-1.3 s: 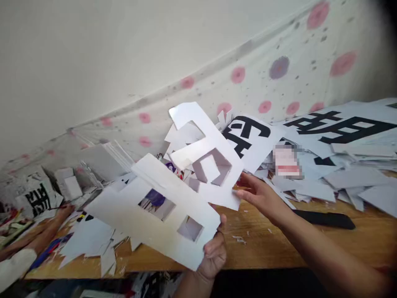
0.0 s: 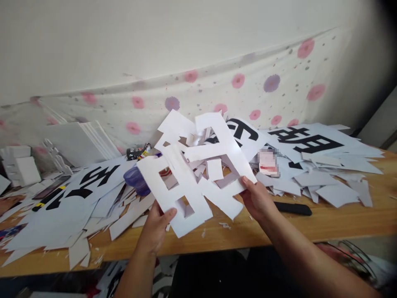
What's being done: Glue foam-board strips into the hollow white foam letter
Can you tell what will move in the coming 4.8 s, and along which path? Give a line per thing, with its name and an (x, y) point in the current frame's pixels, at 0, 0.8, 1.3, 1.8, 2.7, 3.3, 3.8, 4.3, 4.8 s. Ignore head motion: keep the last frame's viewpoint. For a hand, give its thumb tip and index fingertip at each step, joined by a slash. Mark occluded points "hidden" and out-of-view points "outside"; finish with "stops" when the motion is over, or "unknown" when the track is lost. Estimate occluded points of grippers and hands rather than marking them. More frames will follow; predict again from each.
hollow white foam letter: (195, 174) (134, 165) (155, 148) (176, 149) (177, 147) (177, 146) (175, 147) stops
left hand: (176, 208)/(171, 193) (155, 206)/(137, 203) (169, 178)/(151, 172) (178, 180)/(162, 175) (177, 180)/(159, 174) stops
right hand: (241, 176)/(238, 171) (227, 221)/(228, 228) (226, 218)/(225, 223) (227, 219)/(226, 225) (227, 223)/(225, 227) (224, 224)/(222, 226) (225, 225)/(226, 229) stops

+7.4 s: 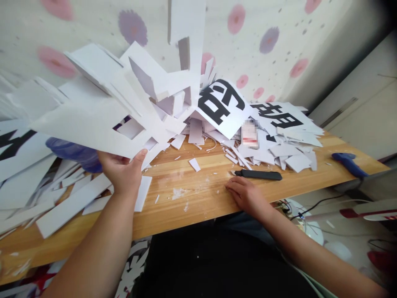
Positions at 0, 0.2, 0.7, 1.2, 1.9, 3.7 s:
hollow white foam letter: (133, 101) (135, 100) (136, 100) (136, 104) (141, 110) (121, 106)
left hand: (148, 150)/(113, 137) (146, 149)/(114, 137) (144, 148)/(113, 139) (146, 149)/(113, 137) (147, 148)/(116, 139) (131, 147)/(120, 139)
right hand: (229, 188)/(224, 187) (217, 197)/(212, 196) (216, 178)/(209, 176) (238, 208)/(223, 200) (239, 215)/(226, 204) unknown

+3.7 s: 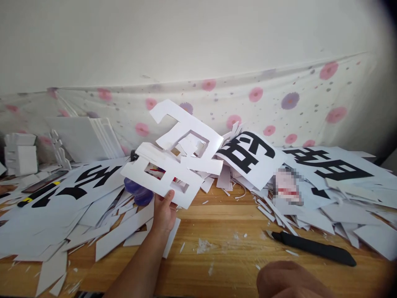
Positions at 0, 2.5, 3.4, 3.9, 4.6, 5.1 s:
hollow white foam letter: (174, 157) hidden (213, 246) (213, 246) (214, 246) (221, 251)

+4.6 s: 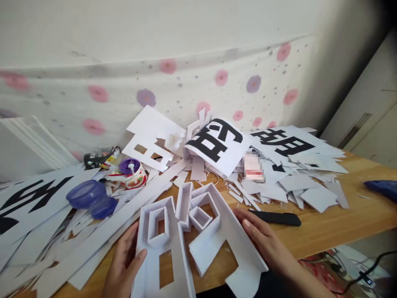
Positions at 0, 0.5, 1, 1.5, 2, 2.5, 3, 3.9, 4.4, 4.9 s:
hollow white foam letter: (185, 244) (193, 248) (195, 244) (199, 235) stops
black utility knife: (273, 218) (266, 219) (267, 214) (266, 213) (267, 213) (266, 212) stops
left hand: (144, 241)/(137, 222) (148, 241)/(141, 228) (151, 233)/(140, 225) (159, 225)/(152, 219) (143, 225)/(140, 222) (167, 236)/(170, 224) (178, 220)/(181, 226) (192, 202)/(193, 209) (176, 199)/(188, 202) (175, 202)/(188, 206)
right hand: (244, 218)/(231, 210) (272, 226)/(266, 211) (273, 223)/(269, 209) (273, 219)/(268, 206) stops

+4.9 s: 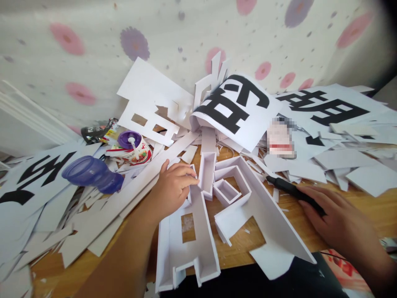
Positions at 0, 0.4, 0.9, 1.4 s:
left hand: (182, 184)/(198, 188) (195, 186)/(207, 188) (201, 190)/(212, 193) (212, 281)/(199, 255)

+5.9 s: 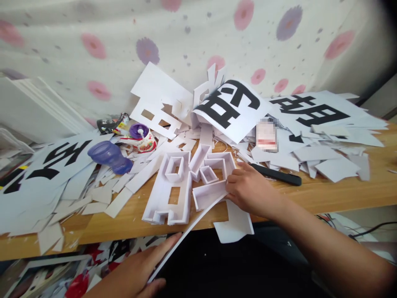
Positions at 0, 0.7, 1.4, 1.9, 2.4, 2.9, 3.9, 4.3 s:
black utility knife: (276, 175) (276, 175) (276, 175) (276, 175) (271, 171) (211, 241) (234, 248) (388, 251)
long white foam-board strip: (186, 232) (193, 218) (204, 214) (202, 208) (201, 210) (200, 208) (260, 199) (289, 194)
right hand: (226, 191)/(233, 194) (227, 190)/(233, 195) (228, 191)/(234, 198) (235, 181)/(229, 181) (273, 177)/(269, 165) (226, 254)/(204, 218) (242, 264)/(209, 220) (391, 270)/(337, 218)

